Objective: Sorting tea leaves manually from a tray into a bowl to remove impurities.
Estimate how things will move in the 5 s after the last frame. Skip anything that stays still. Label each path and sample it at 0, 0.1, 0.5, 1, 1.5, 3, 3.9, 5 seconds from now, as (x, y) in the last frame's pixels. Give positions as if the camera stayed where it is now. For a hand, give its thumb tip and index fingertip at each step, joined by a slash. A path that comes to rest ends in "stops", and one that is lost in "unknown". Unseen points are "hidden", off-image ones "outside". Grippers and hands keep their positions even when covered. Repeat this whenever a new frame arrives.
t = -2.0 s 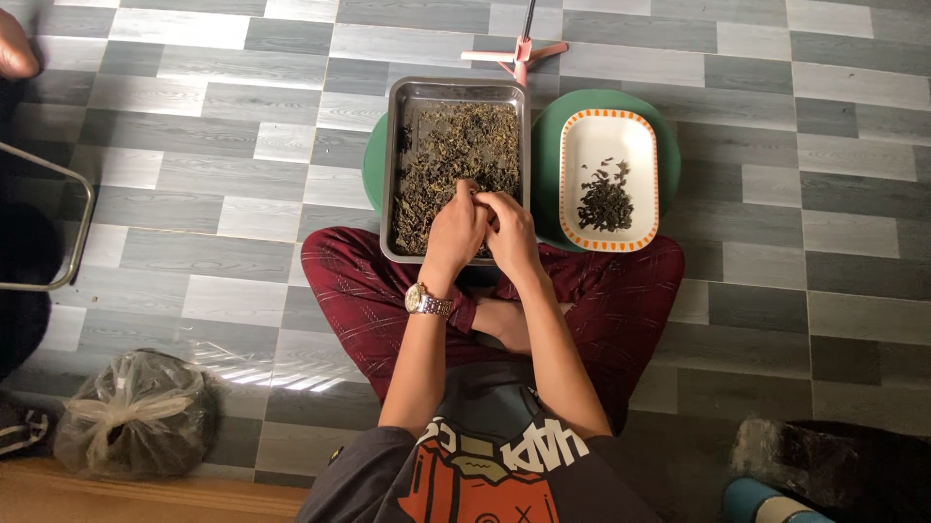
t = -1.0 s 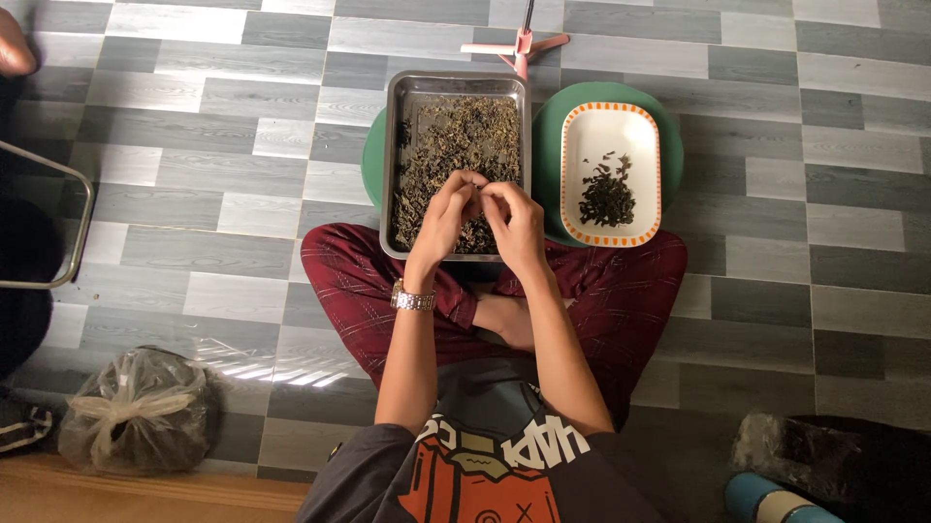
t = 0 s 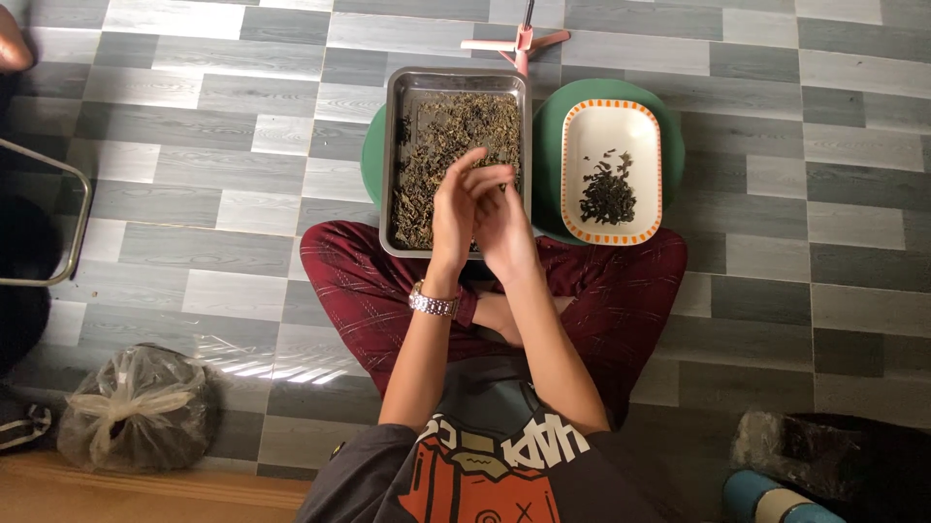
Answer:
left hand: (450, 169)/(482, 149) (457, 170)/(492, 153) (445, 163)/(458, 153) (459, 210)/(453, 201) (461, 199)/(455, 196) (462, 183)/(468, 187) (486, 180)/(473, 165) (461, 173)/(468, 169)
right hand: (511, 183)/(476, 174) (510, 187)/(484, 179) (523, 179)/(506, 180) (635, 159)/(615, 164) (566, 177)/(560, 177) (573, 186)/(578, 181) (606, 180)/(609, 177) (576, 180)/(576, 179)

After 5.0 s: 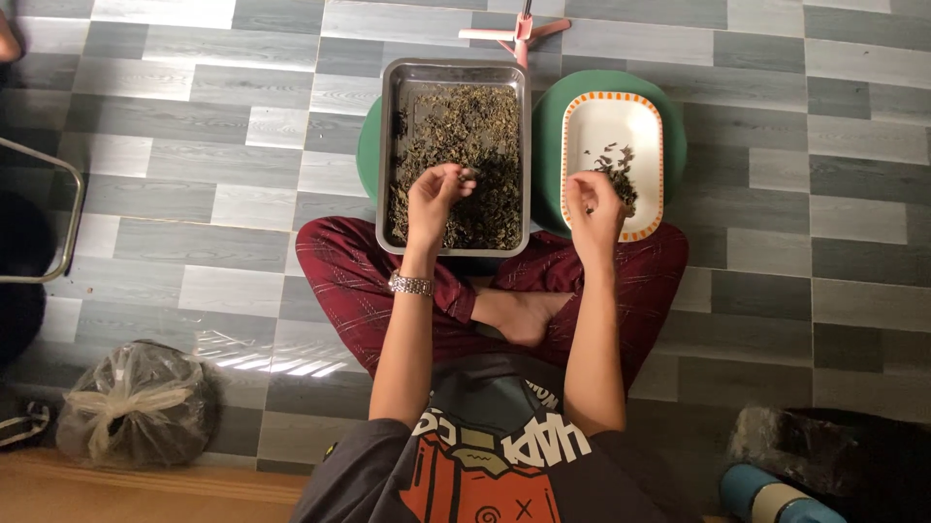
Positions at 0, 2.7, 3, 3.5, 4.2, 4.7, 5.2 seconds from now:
pinch of dark tea leaves: (467, 176) (480, 137) (485, 164) (477, 176) (465, 189) (466, 191) (473, 201)
left hand: (454, 172)/(461, 168) (465, 133)/(478, 117) (472, 159)/(484, 143) (477, 180)/(478, 156) (459, 189)/(464, 176) (459, 190)/(459, 177) (464, 198)/(468, 186)
right hand: (570, 180)/(570, 179) outside (509, 135)/(511, 123) (485, 173)/(487, 163) (582, 174)/(586, 171) (515, 189)/(517, 186) (487, 192)/(479, 187)

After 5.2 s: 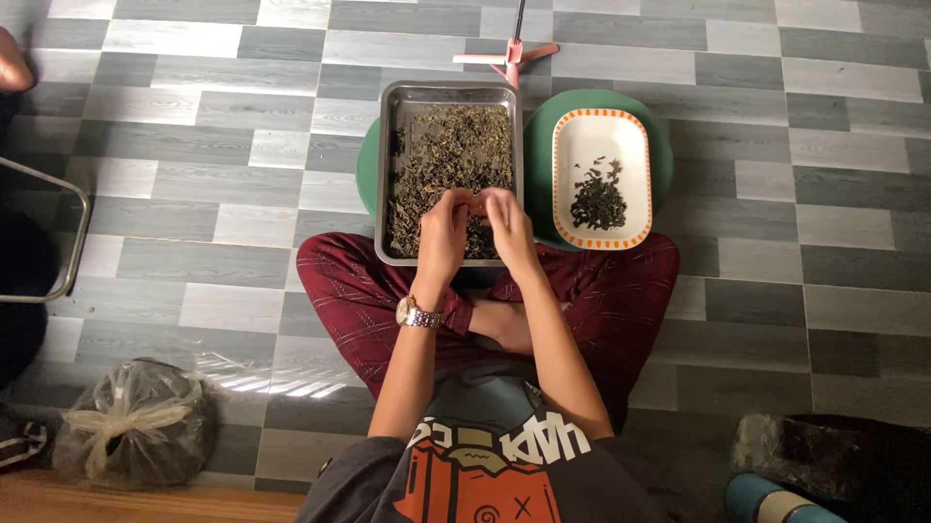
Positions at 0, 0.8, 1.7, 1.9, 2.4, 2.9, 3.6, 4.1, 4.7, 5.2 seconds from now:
left hand: (466, 205)/(469, 193) (445, 192)/(448, 169) (472, 152)/(474, 146) (472, 160)/(480, 154) (468, 163)/(473, 153) (481, 159)/(479, 146) (465, 169)/(469, 157) (460, 172)/(468, 158) (467, 177)/(472, 161) (470, 178)/(475, 164)
right hand: (488, 198)/(481, 194) (525, 175)/(512, 176) (589, 162)/(582, 160) (582, 161)/(576, 158) (574, 162)/(569, 159) (566, 160)/(560, 159) (501, 177)/(498, 172) (485, 185)/(482, 174) (476, 179)/(483, 168) (477, 182)/(483, 170)

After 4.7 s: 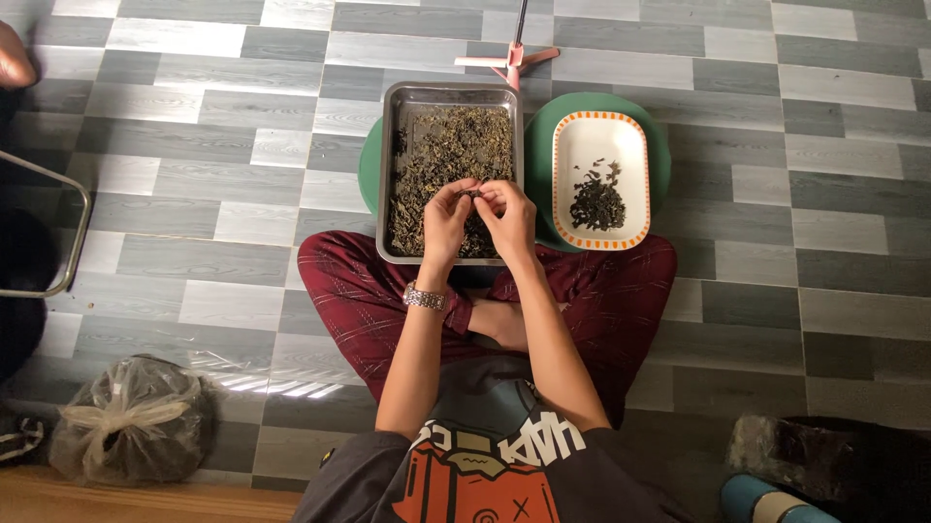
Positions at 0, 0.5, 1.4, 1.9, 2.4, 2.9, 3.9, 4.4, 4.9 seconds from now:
pinch of dark tea leaves: (474, 193) (474, 195) (476, 194) (475, 194) (478, 195) (485, 199) (486, 212) (487, 212) hidden
left hand: (468, 195)/(473, 181) (470, 197)/(475, 183) (470, 196)/(471, 183) (469, 196)/(466, 178) (474, 196)/(471, 180) (481, 199)/(479, 183) (463, 188)/(472, 180) (470, 187)/(483, 177) (496, 198)/(502, 180)
right hand: (477, 198)/(483, 187) (477, 200)/(484, 189) (480, 200)/(483, 194) (495, 194)/(484, 192) (499, 192)/(489, 198) (497, 192)/(486, 198) (510, 193)/(492, 196) stops

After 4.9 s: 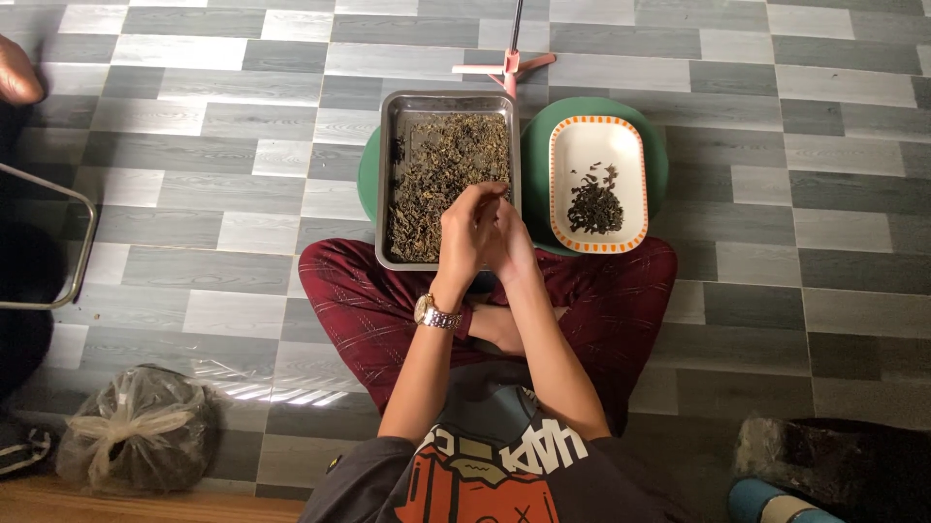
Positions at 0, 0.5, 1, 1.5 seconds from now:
left hand: (493, 203)/(498, 185) (459, 194)/(467, 187) (447, 213)/(458, 212) (444, 281)/(444, 289)
right hand: (503, 199)/(490, 198) (594, 179)/(585, 204) (615, 172)/(598, 195) (611, 207)/(612, 202)

